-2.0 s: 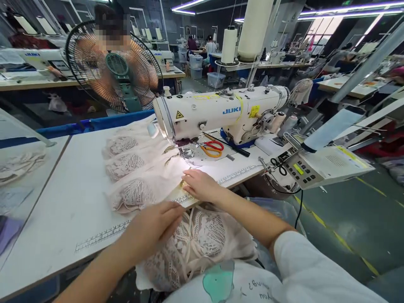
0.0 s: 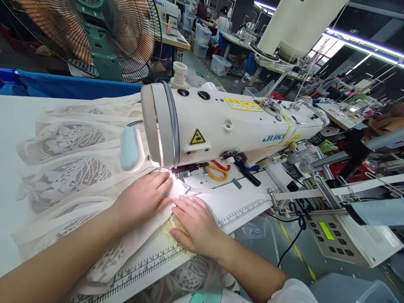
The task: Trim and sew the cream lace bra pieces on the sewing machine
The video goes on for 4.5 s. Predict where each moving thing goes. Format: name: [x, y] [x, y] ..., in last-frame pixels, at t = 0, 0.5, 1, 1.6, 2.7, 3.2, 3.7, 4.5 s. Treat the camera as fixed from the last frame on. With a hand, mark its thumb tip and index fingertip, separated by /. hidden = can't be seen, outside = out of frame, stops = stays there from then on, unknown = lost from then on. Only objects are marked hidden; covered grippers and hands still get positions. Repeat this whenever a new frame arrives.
cream lace bra piece: [95, 206] [95, 205] [95, 198] [89, 197] [81, 181] [79, 173] [77, 166] [72, 164]
cream lace bra piece: hidden hidden hidden hidden hidden hidden outside [183, 283]
left hand: [170, 196]/[172, 183] [169, 193]/[171, 180] [169, 191]/[170, 180] [171, 205]/[178, 196] [159, 182]/[171, 180] unknown
right hand: [170, 233]/[169, 212] [169, 232]/[169, 211] [168, 232]/[168, 207] [177, 218]/[177, 197] [183, 214]/[180, 200] [184, 214]/[180, 204] outside [208, 256]/[204, 244]

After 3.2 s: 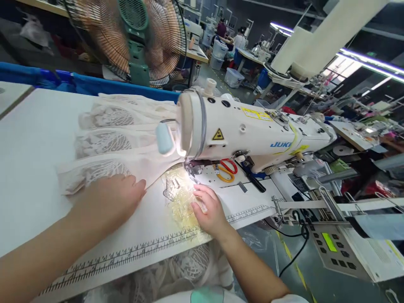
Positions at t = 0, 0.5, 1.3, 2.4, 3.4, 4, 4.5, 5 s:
cream lace bra piece: [115, 155] [121, 147] [122, 144] [121, 116] stops
cream lace bra piece: hidden [172, 286] [183, 273] [210, 263] [105, 201] [104, 198] [106, 203] [106, 198]
right hand: [193, 204]/[190, 194] outside/[195, 297] [209, 250]/[206, 239] [215, 263]/[227, 266] [189, 195]/[182, 190] [189, 215]/[187, 209] [184, 227]/[184, 216] [180, 228]/[180, 210]

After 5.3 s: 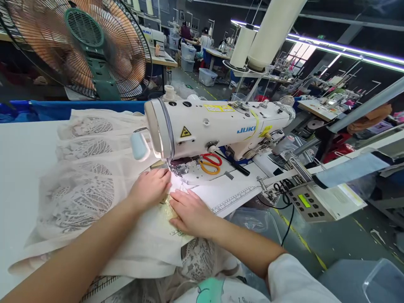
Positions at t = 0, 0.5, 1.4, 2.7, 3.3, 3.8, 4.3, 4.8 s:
cream lace bra piece: [95, 215] [97, 209] [106, 199] [102, 199] [100, 192] [98, 190] [113, 209] [105, 216]
left hand: [168, 182]/[170, 178] [162, 200]/[173, 192] [169, 195]/[173, 190] [164, 190]/[170, 185] [161, 180]/[167, 177] [136, 188]/[143, 181] unknown
right hand: [169, 223]/[168, 207] [173, 222]/[170, 209] [175, 198]/[175, 186] [178, 198]/[176, 192] [177, 198]/[174, 191] [151, 267]/[158, 234] [195, 239]/[193, 244] [178, 187]/[173, 189]

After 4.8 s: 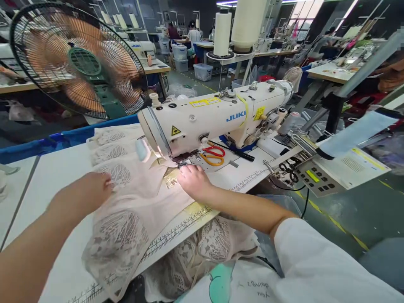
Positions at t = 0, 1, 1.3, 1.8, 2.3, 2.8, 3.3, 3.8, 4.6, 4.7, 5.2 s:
cream lace bra piece: [129, 210] [132, 203] [132, 201] [131, 200] [125, 196] [124, 194] [123, 189] [126, 186] [115, 145] stops
cream lace bra piece: hidden hidden hidden hidden hidden hidden hidden [210, 245] [204, 261] [210, 258] [167, 247]
left hand: [112, 180]/[109, 187] [179, 189]/[180, 178] [178, 185]/[179, 177] [177, 184]/[179, 177] [178, 182]/[180, 179] [172, 183]/[182, 179] [171, 174]/[175, 176] [137, 218]/[138, 217] [173, 294]/[182, 268] outside/[192, 254] [114, 263]/[142, 248]
right hand: [185, 180]/[181, 183] [183, 203]/[179, 191] [187, 196]/[184, 189] [188, 194]/[186, 191] [186, 196]/[183, 187] [187, 195]/[184, 187] [187, 194]/[184, 187] [225, 236]/[220, 231] [227, 258]/[240, 256] [236, 264]/[239, 265] [202, 212]/[199, 204]

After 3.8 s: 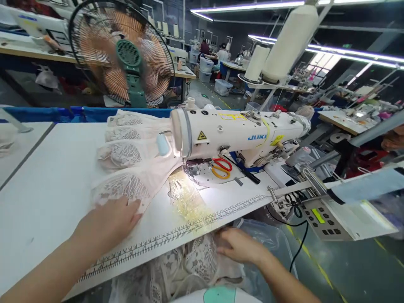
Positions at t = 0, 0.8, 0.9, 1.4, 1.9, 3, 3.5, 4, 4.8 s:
cream lace bra piece: [129, 174] [132, 132] stops
cream lace bra piece: [199, 261] [194, 278] [204, 277] [162, 251] [120, 202] [119, 194] [120, 191] [120, 191] [124, 186]
left hand: [135, 210]/[134, 209] outside/[168, 279] outside/[181, 266] [112, 254]/[137, 245] [75, 187]/[80, 175] [185, 184]/[187, 177] [185, 184]/[186, 176] [180, 191]/[187, 187] [178, 188]/[182, 181]
right hand: [217, 255]/[212, 248] [220, 282]/[234, 284] [237, 291]/[237, 293] [204, 223]/[201, 213] [182, 182]/[180, 184] [194, 206]/[190, 199] [192, 206]/[188, 199] [186, 202]/[184, 193] [189, 201]/[187, 197]

